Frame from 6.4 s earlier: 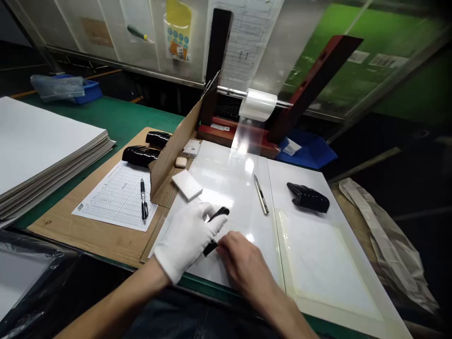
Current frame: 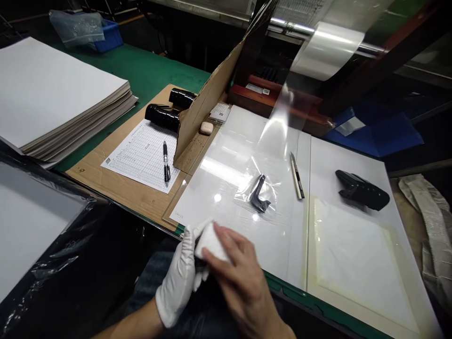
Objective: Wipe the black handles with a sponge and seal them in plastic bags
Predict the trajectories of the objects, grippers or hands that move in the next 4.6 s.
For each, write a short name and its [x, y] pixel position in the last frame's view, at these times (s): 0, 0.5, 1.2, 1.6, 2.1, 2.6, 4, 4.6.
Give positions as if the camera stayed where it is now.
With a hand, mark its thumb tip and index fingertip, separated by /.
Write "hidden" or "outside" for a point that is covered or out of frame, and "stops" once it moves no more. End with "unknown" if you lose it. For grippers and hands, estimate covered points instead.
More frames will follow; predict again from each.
white sponge: [211, 244] [228, 239] [226, 264] [230, 261] [246, 232] [243, 232] [197, 270] [200, 240]
black curved handle: [198, 263] [209, 252] [226, 282] [223, 274] [217, 238] [216, 246] [231, 240] [187, 263]
left hand: [190, 225]/[210, 223] [205, 228]/[213, 224] [215, 243]/[223, 243] [208, 227]/[218, 230] [215, 225]/[217, 266] [216, 236]/[219, 269] [231, 262]/[226, 255] [209, 242]/[216, 230]
right hand: [226, 257]/[210, 241] [233, 259]/[225, 234] [245, 271]/[230, 249] [246, 268]/[231, 245] [234, 252]/[235, 226] [241, 252]/[230, 230] [219, 273]/[208, 258] [217, 250]/[205, 229]

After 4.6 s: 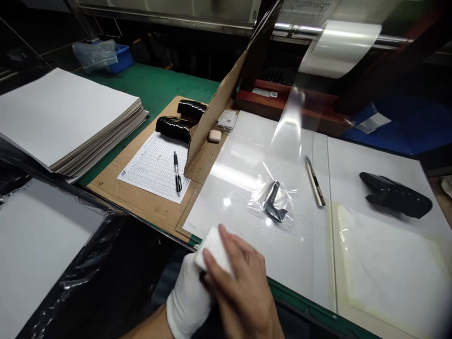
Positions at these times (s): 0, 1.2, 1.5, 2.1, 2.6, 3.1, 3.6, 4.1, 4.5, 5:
white sponge: [215, 251] [225, 171] stops
black curved handle: [273, 203] [273, 203] [273, 203] [273, 203] [273, 203] [273, 203] [273, 203] [276, 203] [266, 238] [269, 237]
black curved handle: [203, 278] [236, 241] outside hidden hidden [304, 280] [290, 181] [290, 180] [281, 212] [279, 212]
utility knife: [315, 182] [315, 182] [315, 182] [315, 182] [315, 182] [315, 182] [315, 182] [315, 182] [315, 182] [317, 166]
clear plastic wrap: [272, 200] [272, 200] [272, 200] [272, 200] [272, 200] [272, 200] [276, 198] [280, 195] [272, 230] [278, 232]
left hand: [226, 256]/[231, 242] [252, 226]/[257, 239] unknown
right hand: [234, 265]/[221, 244] [322, 332]/[316, 320] unknown

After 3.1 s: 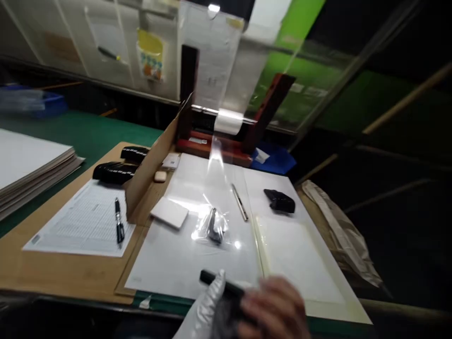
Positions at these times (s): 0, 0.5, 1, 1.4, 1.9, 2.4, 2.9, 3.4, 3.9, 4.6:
black curved handle: [213, 228] [213, 228] [214, 227] [208, 263] [211, 261] [207, 259] [207, 259] [207, 259] [206, 262] [212, 271]
black curved handle: [225, 286] [220, 207] [220, 206] [216, 235] [216, 235] [215, 231] [215, 231] [215, 231] [215, 241] [215, 235]
utility knife: [239, 202] [239, 202] [239, 202] [239, 202] [237, 191] [230, 189] [250, 198] [261, 210] stops
clear plastic wrap: [213, 226] [213, 223] [216, 220] [211, 254] [217, 253] [210, 247] [209, 253] [207, 248] [211, 254] [214, 257]
left hand: [227, 273]/[249, 295] [201, 241]/[205, 227] [201, 230]/[201, 234] [201, 263]/[193, 276] [223, 243]/[224, 219] [213, 192]/[213, 167] [208, 195]/[209, 180] [212, 193]/[212, 181] [218, 232]/[225, 234] [219, 242]/[219, 217]
right hand: [242, 285]/[240, 276] [210, 193]/[211, 195] [227, 240]/[225, 239] [227, 277]/[227, 281] [235, 196]/[238, 194] [235, 189]/[231, 188] [248, 194]/[243, 194] [221, 201]/[222, 206] [232, 236]/[227, 227] [223, 235]/[215, 213]

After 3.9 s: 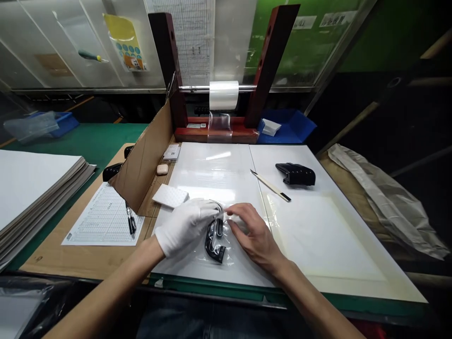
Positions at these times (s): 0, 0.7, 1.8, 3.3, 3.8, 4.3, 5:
black curved handle: [211, 245] [221, 252] outside hidden hidden hidden hidden
black curved handle: [220, 224] [221, 218] outside hidden hidden hidden hidden
black curved handle: hidden hidden hidden hidden [295, 169] [304, 176] [305, 194]
clear plastic wrap: [217, 237] [222, 238] outside hidden hidden hidden hidden
left hand: [217, 215]/[227, 216] [223, 225]/[222, 200] outside unknown
right hand: [232, 219]/[226, 210] [228, 218]/[217, 197] unknown

